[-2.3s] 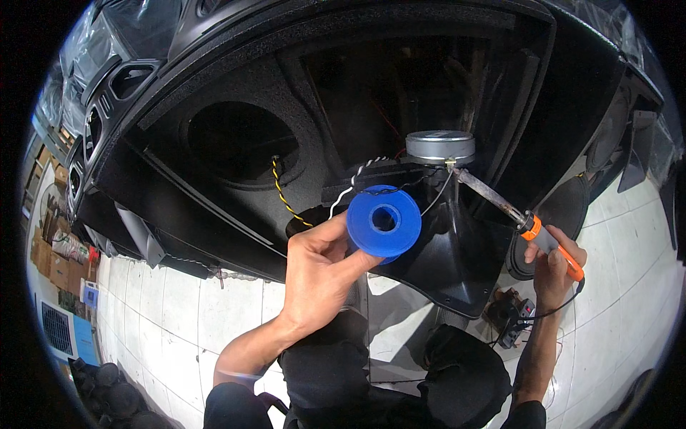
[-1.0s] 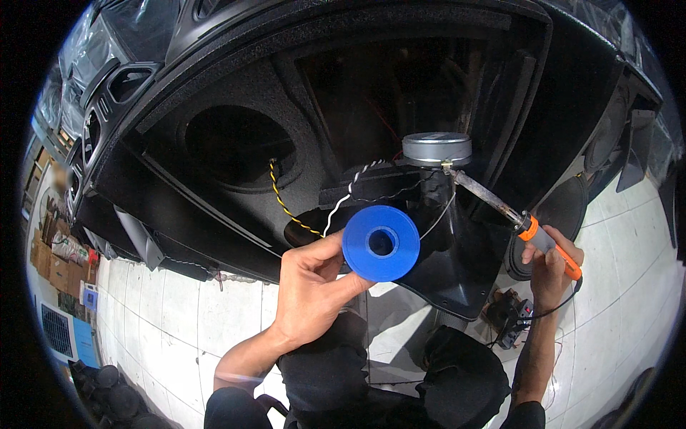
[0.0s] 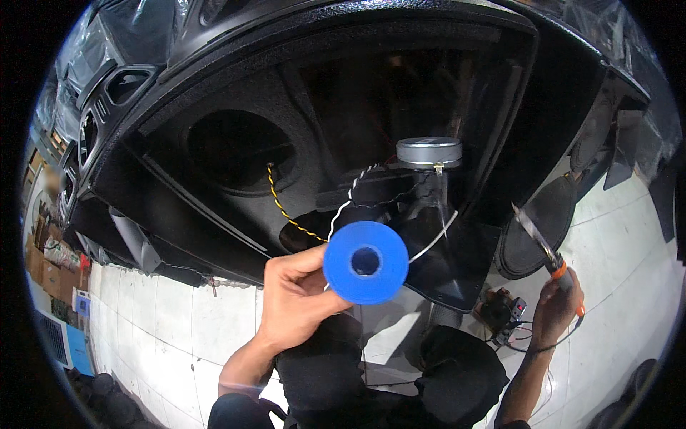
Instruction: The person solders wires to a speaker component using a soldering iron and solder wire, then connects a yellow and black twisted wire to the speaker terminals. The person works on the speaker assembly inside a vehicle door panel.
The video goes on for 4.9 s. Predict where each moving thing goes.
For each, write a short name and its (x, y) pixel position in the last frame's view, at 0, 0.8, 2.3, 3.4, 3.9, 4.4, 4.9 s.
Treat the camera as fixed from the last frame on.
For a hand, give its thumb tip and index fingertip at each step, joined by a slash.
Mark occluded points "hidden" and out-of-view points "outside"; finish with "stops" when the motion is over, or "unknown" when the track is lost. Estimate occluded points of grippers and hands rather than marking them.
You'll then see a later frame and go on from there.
blue spool of solder wire: (366, 262) (220, 306) (406, 242) (406, 240) stops
orange and grey soldering iron: (557, 268) (555, 335) (521, 215) stops
left hand: (363, 294)/(357, 249) (198, 310)/(212, 290) (408, 272)/(391, 238) (413, 268)/(393, 234) (411, 263)/(394, 235) stops
right hand: (568, 282)/(558, 267) (572, 351)/(564, 339) (548, 229)/(533, 213) (553, 227)/(539, 208) (547, 238)/(540, 212) (552, 229)/(542, 204) (547, 233)/(541, 205)

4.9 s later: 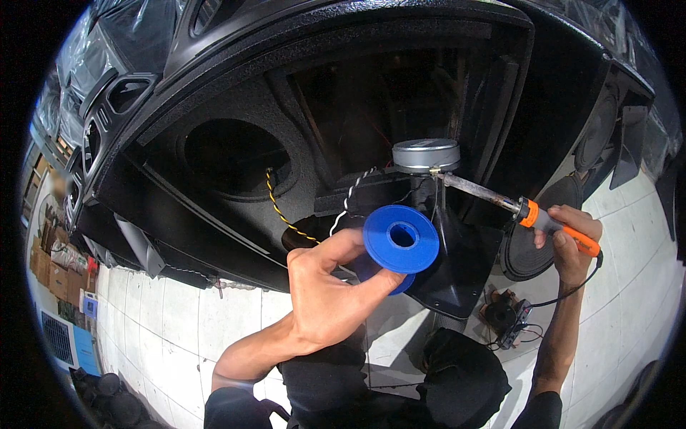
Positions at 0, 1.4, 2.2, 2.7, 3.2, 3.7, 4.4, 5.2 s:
blue spool of solder wire: (400, 243) (386, 322) (395, 323) (390, 326) (279, 304) (203, 307) hidden hidden
orange and grey soldering iron: (526, 212) (524, 213) (525, 217) (551, 234) (559, 325) (512, 340) (500, 338) hidden
black horn tweeter with silver driver: (436, 224) (436, 224) (436, 224) (436, 224) (436, 224) (436, 224) (436, 224) (415, 234)
left hand: (406, 269)/(389, 241) (386, 366)/(403, 292) (394, 318)/(404, 297) (390, 327)/(404, 302) (312, 315)/(302, 287) (207, 295)/(216, 290) (287, 347)/(288, 349) (280, 334)/(277, 335)
right hand: (551, 236)/(545, 208) (549, 237)/(542, 210) (547, 239)/(542, 213) (574, 256)/(567, 232) (571, 337)/(565, 328) (515, 346)/(514, 344) (490, 344)/(492, 329) (469, 280)/(463, 258)

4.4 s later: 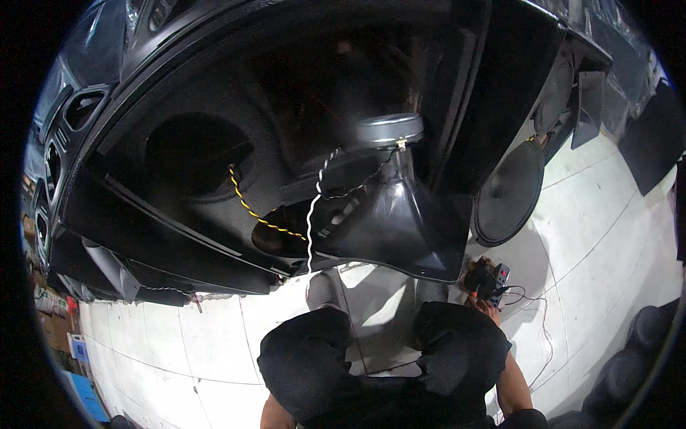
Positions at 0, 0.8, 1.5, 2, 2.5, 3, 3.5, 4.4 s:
orange and grey soldering iron: (481, 304) hidden hidden (464, 295) (464, 295) (464, 295) (464, 295) hidden
black horn tweeter with silver driver: (399, 202) (392, 202) (400, 200) (403, 167) (423, 154) (462, 167) (427, 159) (415, 201)
white and black twisted wire: (316, 199) (316, 199) (322, 163) (316, 201) (349, 183) (361, 173) (372, 75) (405, 88)
left hand: (273, 350)/(275, 352) (263, 339)/(260, 341) (331, 212)/(325, 186) (320, 131)/(318, 114) (345, 112)/(344, 100) (348, 104)/(347, 92) (360, 87)/(366, 64) (410, 92)/(414, 83)
right hand: (473, 312)/(472, 297) (443, 248)/(435, 227) (443, 253)/(436, 237) (489, 171)/(489, 155) (516, 159)/(502, 152) (521, 165)/(515, 154) (480, 185)/(464, 159) (425, 228)/(412, 219)

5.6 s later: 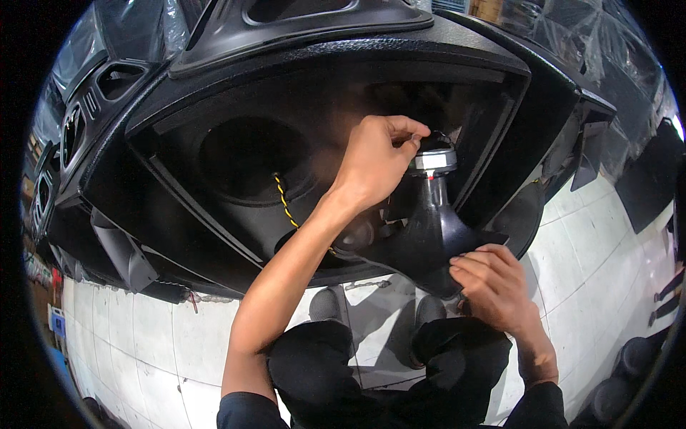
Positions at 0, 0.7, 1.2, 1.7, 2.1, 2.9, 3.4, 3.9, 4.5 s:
white and black twisted wire: (429, 134) (422, 146) (421, 130) (420, 126) (419, 126) (424, 125) (426, 124) (422, 123) (430, 121)
left hand: (415, 145)/(420, 133) (426, 154)/(427, 136) (406, 163)/(400, 167) (418, 165)/(412, 166) (413, 163)/(409, 161) (420, 164)/(413, 159) (422, 164)/(411, 160) (420, 160)/(409, 157) (431, 156)/(419, 154)
right hand: (463, 285)/(457, 273) (440, 225)/(443, 213) (428, 206)/(429, 198) (433, 187)/(428, 188) (434, 185)/(430, 183) (437, 189)/(440, 183) (441, 189)/(443, 180) (439, 188)/(441, 178) (438, 184)/(438, 178)

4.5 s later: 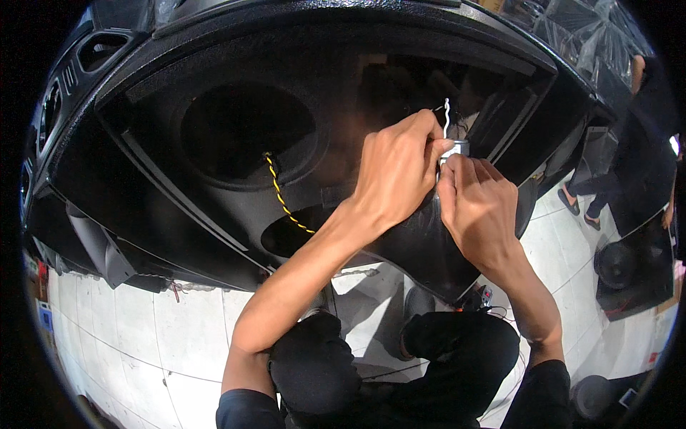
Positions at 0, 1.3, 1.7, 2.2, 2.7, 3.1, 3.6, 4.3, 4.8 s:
white and black twisted wire: (447, 106) (448, 107) (447, 106) (444, 105) (445, 105) (445, 106) (444, 105) (443, 106) (433, 110)
left hand: (446, 143)/(433, 140) (447, 142)/(432, 137) (435, 141)/(427, 137) (435, 164)/(437, 174) (429, 170)/(444, 181) (428, 167)/(441, 180) (430, 184)/(426, 180) (443, 189)/(435, 176) (424, 180)/(433, 178)
right hand: (449, 174)/(452, 168) (444, 164)/(441, 178) (460, 137)/(464, 130) (439, 129)/(440, 126) (440, 131)/(440, 128) (441, 128)/(442, 126) (441, 130)/(442, 129) (439, 129)/(440, 128) (430, 133)/(432, 127)

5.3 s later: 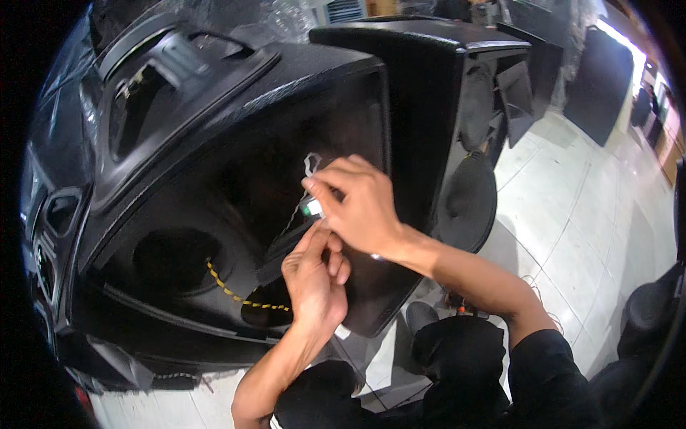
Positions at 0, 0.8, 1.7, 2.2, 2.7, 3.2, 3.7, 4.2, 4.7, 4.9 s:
blue spool of solder wire: hidden hidden (308, 385) (309, 388) (217, 395) (325, 363) (221, 324) (256, 312) (275, 297) (291, 286)
orange and grey soldering iron: (462, 309) (462, 309) (462, 309) (462, 309) (462, 309) (462, 309) (462, 309) (462, 312) (509, 295) (540, 281)
left hand: (324, 228)/(334, 218) (340, 223)/(350, 218) (298, 400)/(305, 398) (308, 380)/(299, 385) (199, 356)/(220, 376) (306, 384)/(311, 322) (189, 337)/(203, 295) (238, 316)/(240, 285) (271, 301)/(263, 273) (282, 294)/(276, 266)
right hand: (313, 186)/(316, 182) (330, 175)/(338, 170) (500, 314)/(494, 308) (459, 341)/(453, 334) (397, 382)/(371, 360) (421, 333)/(390, 338) (507, 246)/(500, 236) (462, 338)/(453, 323) (499, 341)/(496, 327) (561, 307)/(553, 303)

